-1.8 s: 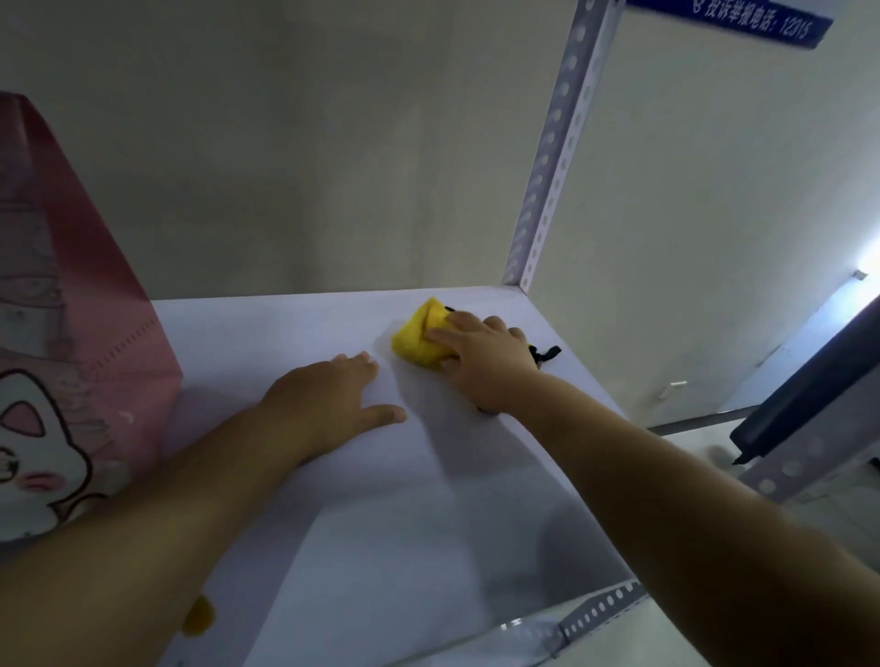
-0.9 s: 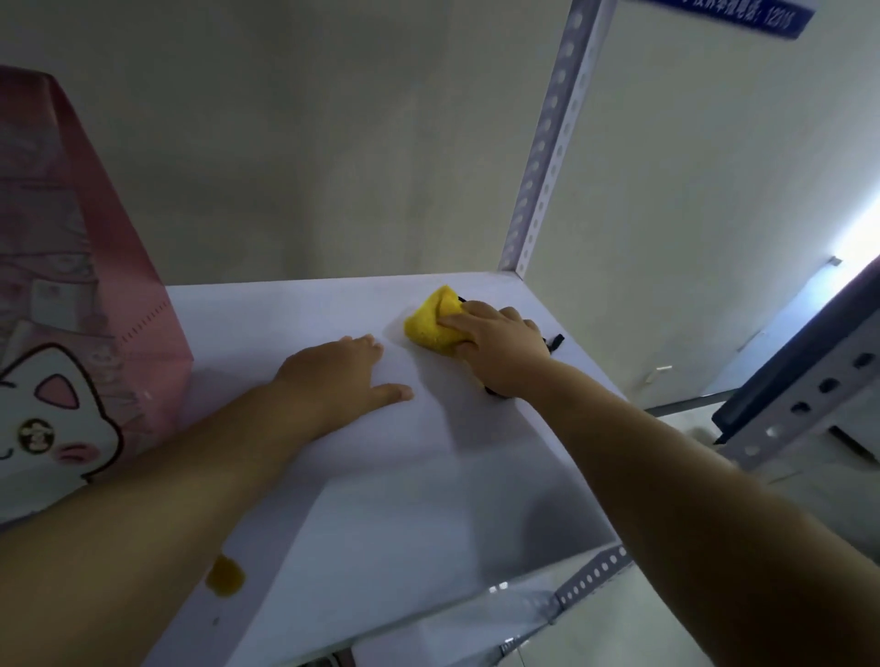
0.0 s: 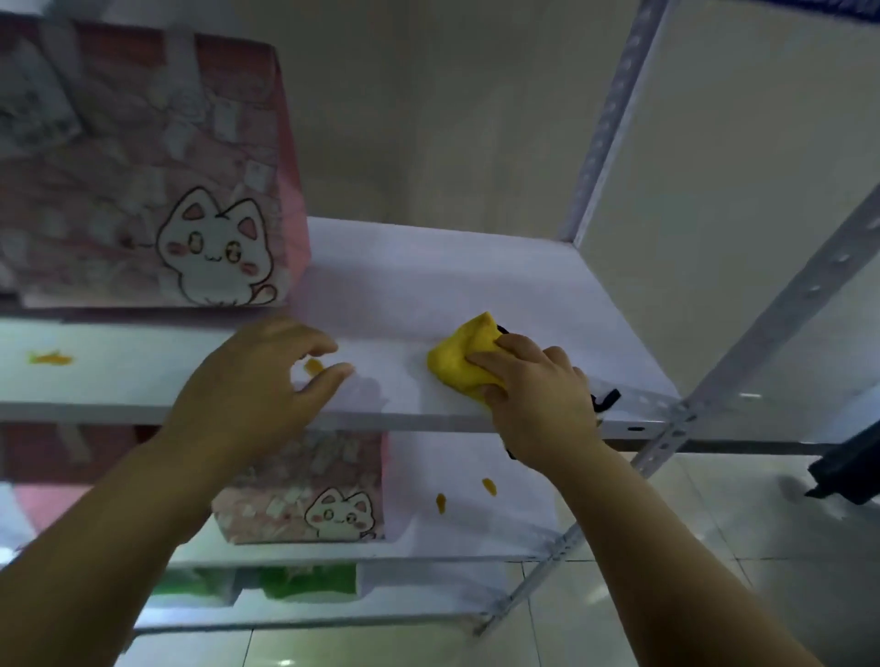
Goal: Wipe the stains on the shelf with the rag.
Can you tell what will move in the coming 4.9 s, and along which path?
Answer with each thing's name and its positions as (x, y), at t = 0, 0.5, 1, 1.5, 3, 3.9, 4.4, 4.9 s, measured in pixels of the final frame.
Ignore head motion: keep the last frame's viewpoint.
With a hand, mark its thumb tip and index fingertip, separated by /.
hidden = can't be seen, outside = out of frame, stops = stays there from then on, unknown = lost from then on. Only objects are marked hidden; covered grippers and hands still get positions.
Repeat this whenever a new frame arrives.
yellow rag with black trim: (466, 358) (374, 340) (310, 365) (284, 366) (112, 343) outside outside outside
left hand: (347, 367)/(337, 349) (232, 423)/(216, 418) (230, 406)/(215, 403) (225, 404)/(220, 392) outside outside outside outside
right hand: (489, 381)/(468, 348) (388, 356)/(375, 328) (334, 384)/(312, 359) (300, 390)/(287, 359) (106, 366)/(126, 326) outside outside outside

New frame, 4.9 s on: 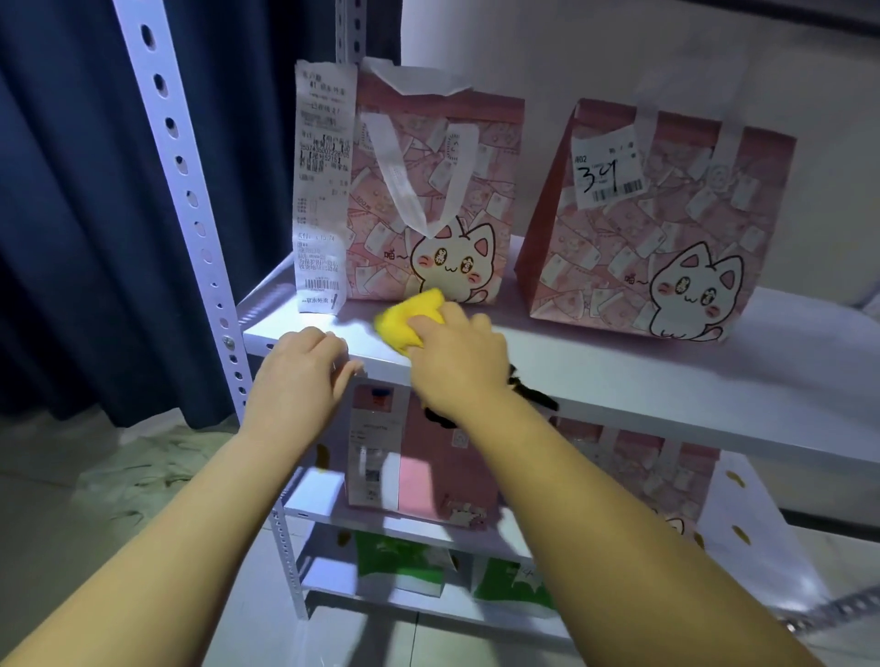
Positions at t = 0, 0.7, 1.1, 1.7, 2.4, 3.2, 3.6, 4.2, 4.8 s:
yellow rag with black trim: (408, 322) (519, 350) (536, 397) (760, 603) (772, 586) (691, 529) (686, 550) (686, 542) (719, 505)
left hand: (351, 364)/(333, 364) (407, 364)/(394, 363) (433, 394)/(424, 380) (699, 591)/(690, 569) (743, 639)/(721, 610) (670, 641)/(673, 594) (665, 632)/(673, 593) (671, 621)/(676, 590) (704, 579)/(702, 567)
right hand: (418, 346)/(414, 322) (524, 375)/(524, 343) (566, 433)/(548, 392) (844, 650)/(803, 606) (832, 614)/(810, 583) (720, 551)/(710, 525) (727, 583)/(708, 558) (726, 578)/(705, 548) (742, 536)/(732, 511)

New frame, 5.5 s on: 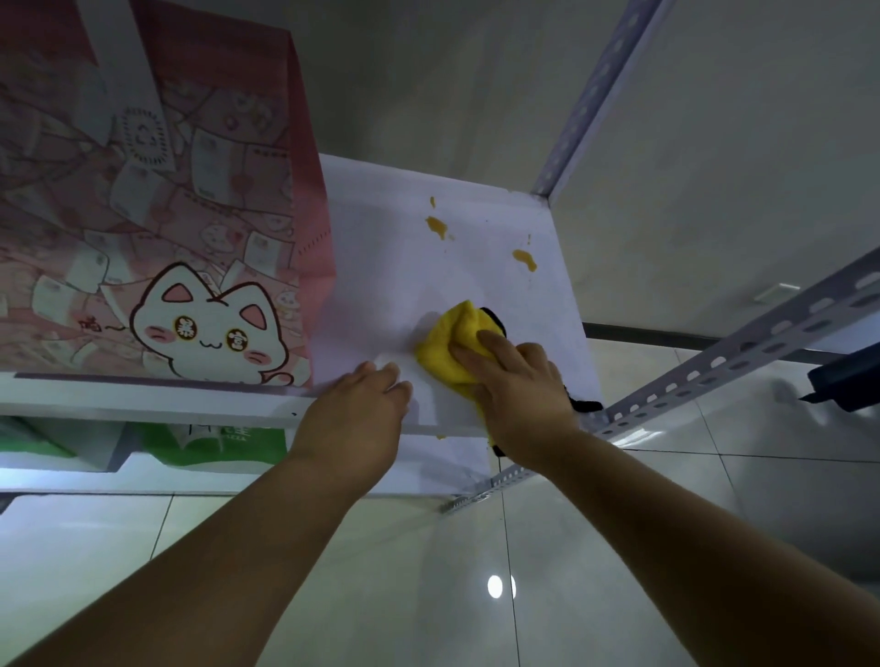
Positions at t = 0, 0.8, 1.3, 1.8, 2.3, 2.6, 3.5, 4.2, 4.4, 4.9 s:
yellow rag with black trim: (457, 347) (477, 337) (521, 364) (521, 364) (521, 364) (521, 364) (521, 364) (480, 327) (483, 292) (505, 245)
pink patterned cat bag with JB022 label: (158, 206) (158, 206) (158, 206) (152, 215) (239, 161) (229, 136) (211, 144) stops
left hand: (398, 397)/(415, 371) (404, 426)/(413, 405) (170, 460)/(134, 391) (37, 370)/outside (100, 296)/(43, 236) (119, 245)/(64, 191) (162, 318)/(127, 254) (385, 348)/(371, 330) (391, 339)/(368, 321) (392, 339)/(368, 329)
right hand: (476, 387)/(453, 344) (475, 375)/(480, 334) (293, 395)/(327, 311) (251, 353)/(285, 285) (322, 279)/(355, 241) (321, 222)/(346, 190) (343, 294)/(369, 253) (493, 349)/(492, 301) (502, 317)/(496, 266) (518, 267)/(518, 223)

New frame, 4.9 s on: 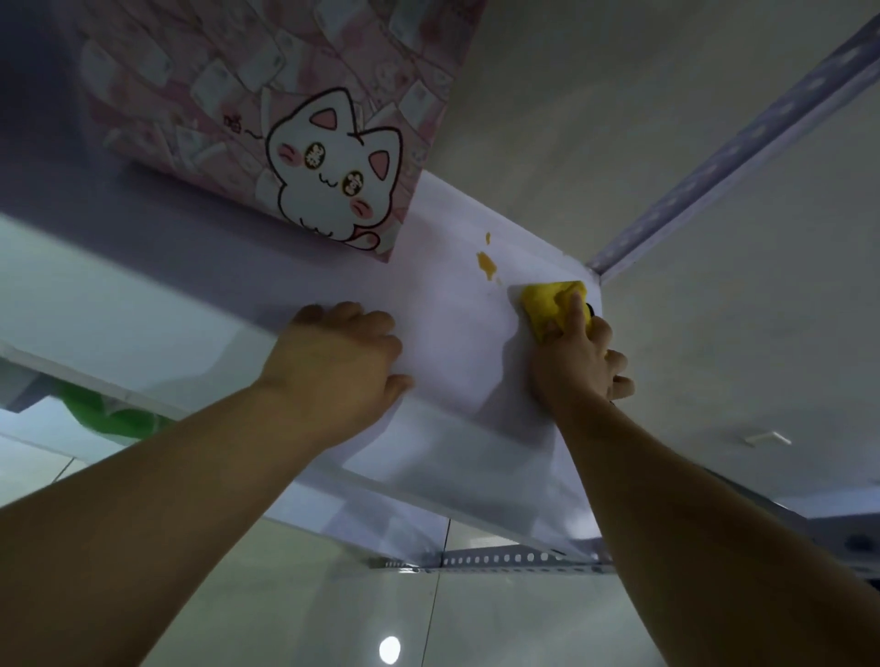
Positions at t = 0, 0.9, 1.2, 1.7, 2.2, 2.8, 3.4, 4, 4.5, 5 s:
yellow rag with black trim: (553, 309) (506, 309) (531, 257) (475, 281) (483, 233) (490, 269) (529, 282) (562, 249) (514, 280) (510, 340)
left hand: (409, 376)/(382, 353) (423, 377)/(388, 347) (408, 390)/(376, 365) (418, 386)/(388, 351) (406, 396)/(380, 361) (405, 396)/(373, 366) (397, 404)/(377, 361) (462, 349)/(440, 334) (456, 353)/(442, 337) (399, 407)/(396, 380)
right hand: (562, 338)/(576, 292) (524, 344)/(519, 293) (538, 279)/(539, 249) (497, 316)/(488, 273) (486, 258)/(484, 227) (501, 301)/(495, 258) (532, 305)/(536, 269) (563, 268)/(567, 242) (522, 299)/(520, 265) (511, 379)/(514, 329)

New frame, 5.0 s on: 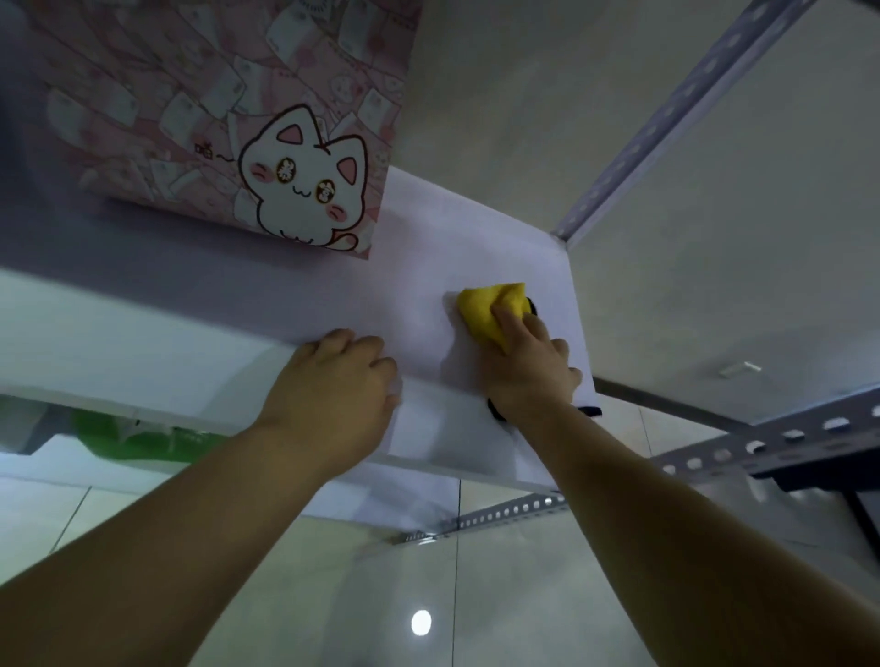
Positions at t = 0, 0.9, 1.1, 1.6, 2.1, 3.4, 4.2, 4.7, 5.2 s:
yellow rag with black trim: (491, 314) (491, 363) (501, 364) (461, 376) (481, 394) (481, 394) (481, 394) (481, 394) (464, 374)
left hand: (401, 389)/(393, 365) (331, 419)/(325, 386) (321, 426)/(315, 403) (321, 433)/(310, 407) outside outside outside (57, 377)/(81, 344) (179, 426)/(177, 390)
right hand: (496, 349)/(493, 303) (493, 395)/(495, 352) (499, 402)/(500, 356) (463, 412)/(466, 372) (253, 364)/(275, 333) outside outside (434, 408)/(451, 397) (470, 440)/(481, 350)

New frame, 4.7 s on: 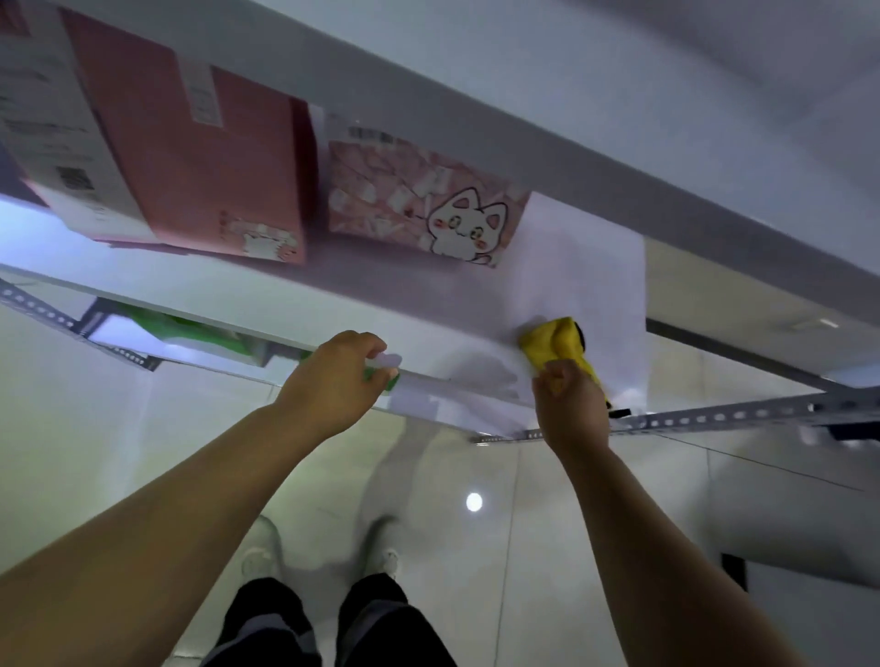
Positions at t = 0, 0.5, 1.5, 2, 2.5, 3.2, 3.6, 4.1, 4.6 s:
yellow rag with black trim: (557, 349) (554, 351) (149, 391) outside outside outside outside outside outside
left hand: (389, 365)/(383, 345) (428, 385)/(417, 365) outside outside outside outside outside outside outside
right hand: (540, 378)/(548, 369) (555, 392)/(566, 335) (153, 425)/(169, 344) outside outside outside outside outside outside

